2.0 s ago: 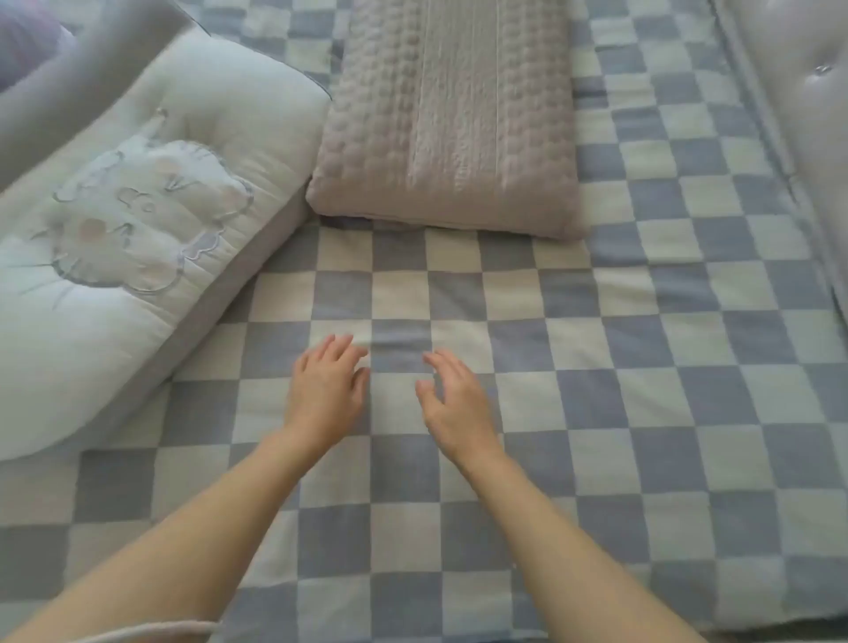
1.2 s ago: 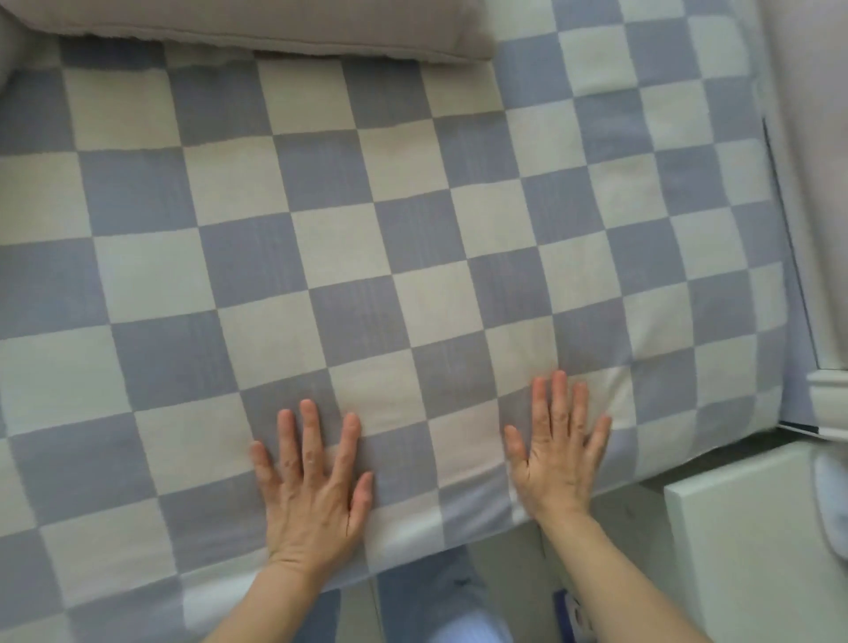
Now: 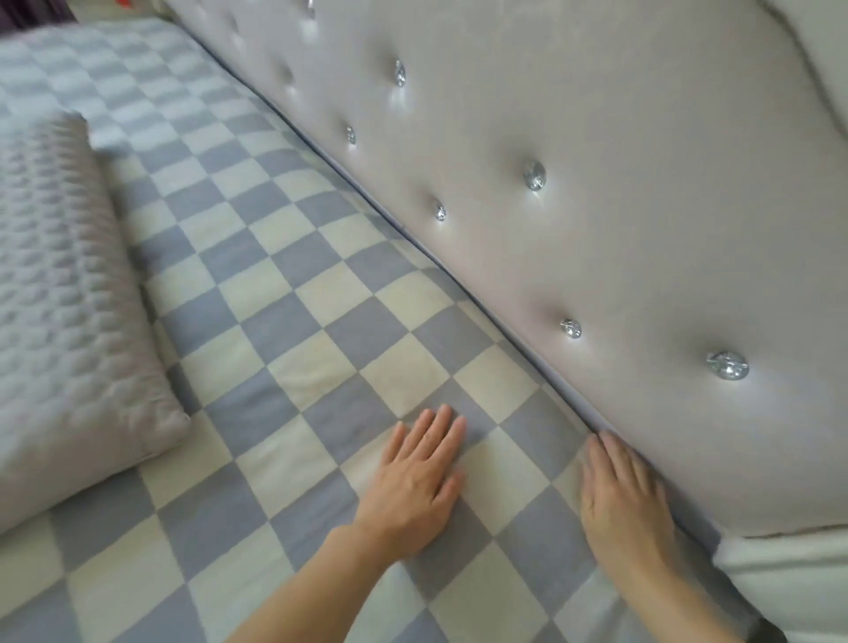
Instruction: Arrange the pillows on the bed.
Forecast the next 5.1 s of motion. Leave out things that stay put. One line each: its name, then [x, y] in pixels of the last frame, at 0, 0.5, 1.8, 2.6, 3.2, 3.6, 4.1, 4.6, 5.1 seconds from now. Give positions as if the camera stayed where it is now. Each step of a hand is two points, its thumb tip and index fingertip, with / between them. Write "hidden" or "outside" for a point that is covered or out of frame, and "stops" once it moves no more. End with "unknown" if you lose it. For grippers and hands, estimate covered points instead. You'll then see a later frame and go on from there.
pink quilted pillow: [60, 318] [60, 318] [183, 359] [351, 435] [367, 422] [356, 387] [397, 392] [361, 353] [361, 353]
left hand: [460, 464]/[460, 403] [185, 377]/[130, 317] [77, 525]/[121, 553] outside [166, 396]/[137, 374] [172, 349]/[100, 366] [282, 551]/[254, 542] outside outside
right hand: [589, 456]/[587, 447] [235, 419]/[228, 386] [394, 389]/[414, 376] [611, 495]/[656, 518] [385, 274]/[406, 273] [392, 235]/[410, 208] [584, 369]/[602, 340] outside outside

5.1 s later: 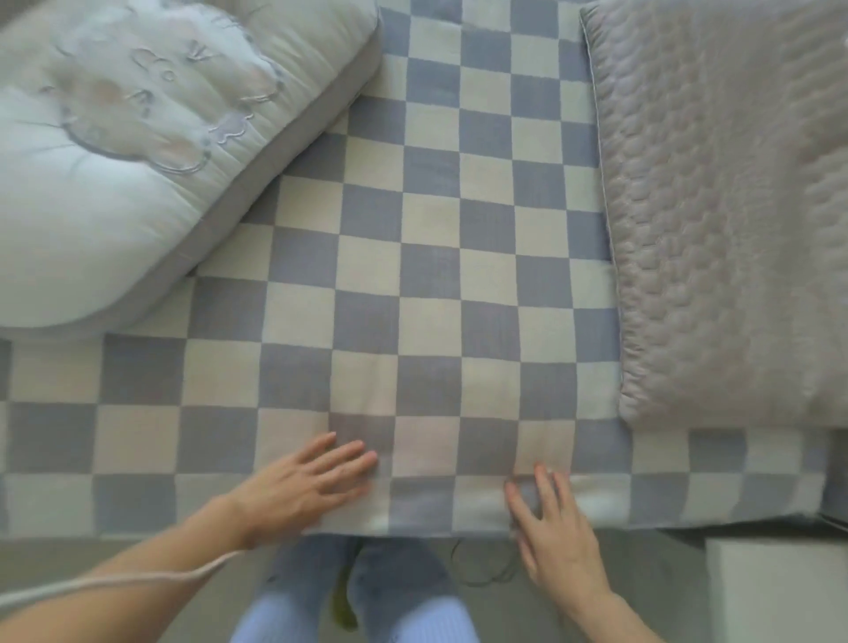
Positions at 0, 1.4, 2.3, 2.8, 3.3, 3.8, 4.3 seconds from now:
white and gray cartoon pillow: [152, 119] [292, 149] [437, 189] outside outside stops
left hand: [321, 504]/[369, 474] outside [384, 191]/[351, 238] outside outside outside [224, 330]/[219, 281]
right hand: [519, 538]/[517, 506] [274, 105]/[320, 106] [625, 77]/[679, 5] unknown

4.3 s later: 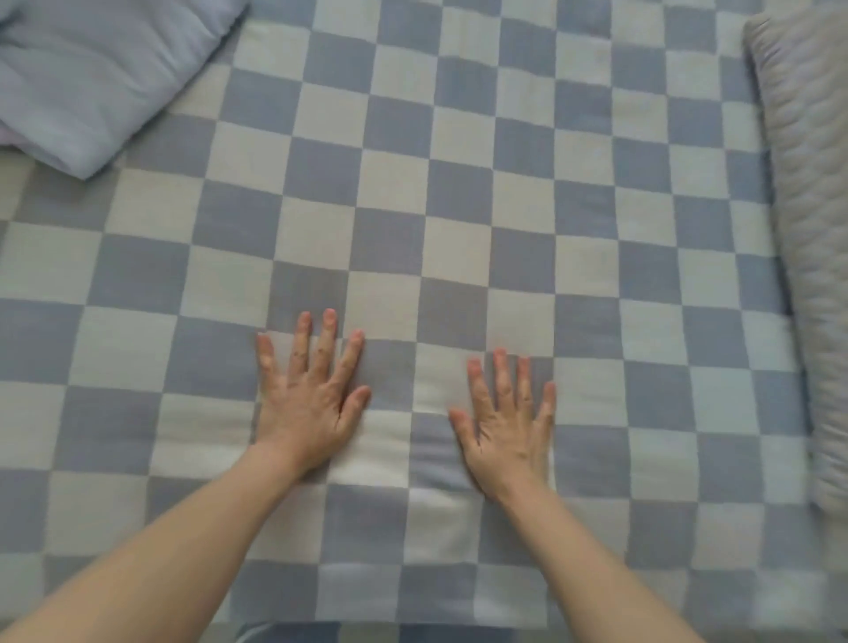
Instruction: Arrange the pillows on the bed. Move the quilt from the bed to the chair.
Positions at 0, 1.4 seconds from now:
pink floral quilt: [99, 66] outside
left hand: [360, 388]/[353, 331] outside
right hand: [457, 402]/[476, 354] outside

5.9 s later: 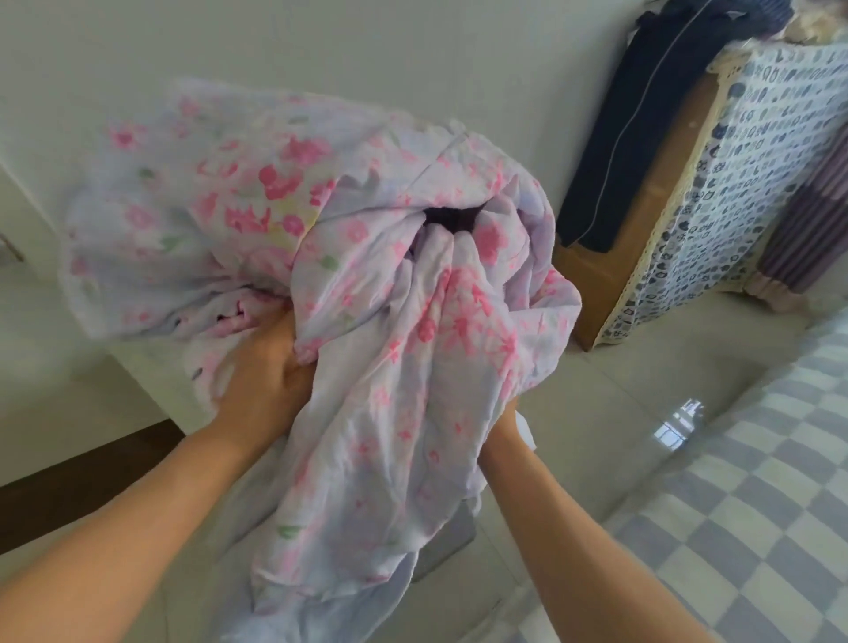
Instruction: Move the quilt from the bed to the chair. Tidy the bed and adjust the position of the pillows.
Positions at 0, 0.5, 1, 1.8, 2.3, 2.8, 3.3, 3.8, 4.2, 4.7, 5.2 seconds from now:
pink floral quilt: [358, 305] [377, 345] [391, 383] [391, 383] [391, 383] [391, 383] [391, 383] hidden hidden hidden hidden
left hand: [335, 338]/[335, 341] [379, 411]/[371, 367] [395, 350]/[401, 306] [515, 582]/[528, 579] outside outside outside outside outside outside outside
right hand: [473, 378]/[463, 376] [382, 377]/[400, 362] [423, 346]/[425, 328] outside outside outside outside outside unknown

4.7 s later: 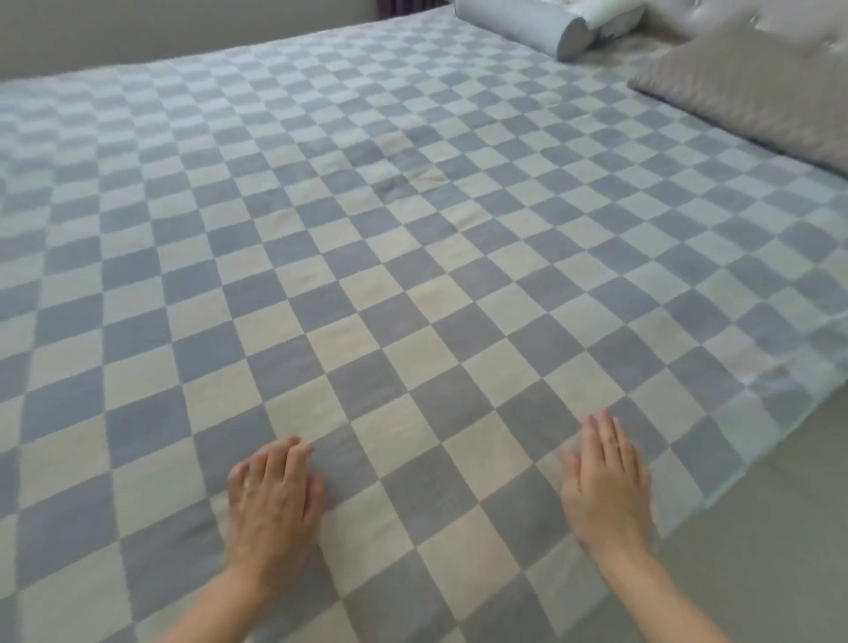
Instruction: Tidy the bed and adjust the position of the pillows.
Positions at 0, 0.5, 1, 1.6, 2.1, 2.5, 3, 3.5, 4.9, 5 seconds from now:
pink quilted pillow: [762, 93] [762, 93] [762, 93] [762, 93] [762, 93] [762, 93] [762, 93] [762, 93] outside outside
left hand: [311, 479]/[310, 458] [413, 313]/[395, 283] [531, 318]/[511, 302] [693, 251]/[645, 234] [463, 263]/[430, 258] [502, 236]/[467, 233] [650, 190]/[621, 191] [785, 184]/[758, 183] unknown
right hand: [568, 447]/[587, 427] [485, 321]/[498, 299] [519, 272]/[519, 257] [732, 237]/[718, 221] [652, 198]/[651, 224] [478, 220]/[466, 204] [640, 160]/[635, 147] [756, 144]/[754, 151] outside outside

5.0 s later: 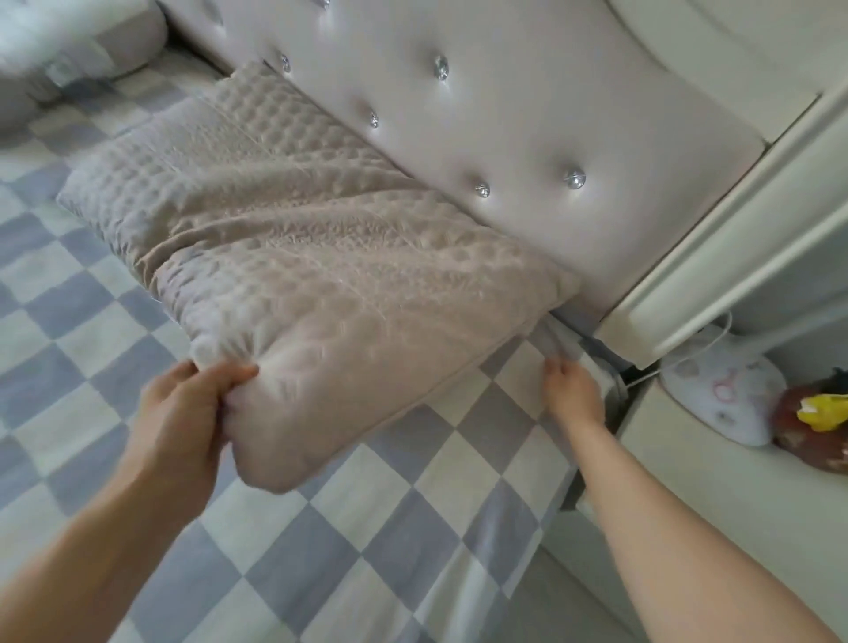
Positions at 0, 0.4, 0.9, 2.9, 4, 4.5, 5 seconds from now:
pink quilted pillow: [318, 245] [322, 266] [289, 267] outside hidden hidden [239, 595]
left hand: [265, 376]/[273, 360] [273, 360]/[261, 372] [228, 380]/[206, 390] outside [229, 241]/[206, 221] [394, 288]/[378, 268] [543, 467]/[535, 422]
right hand: [556, 352]/[555, 357] [449, 291]/[469, 305] [434, 317]/[442, 329] outside [255, 169]/[254, 145] [414, 257]/[430, 245] [512, 358]/[521, 330]

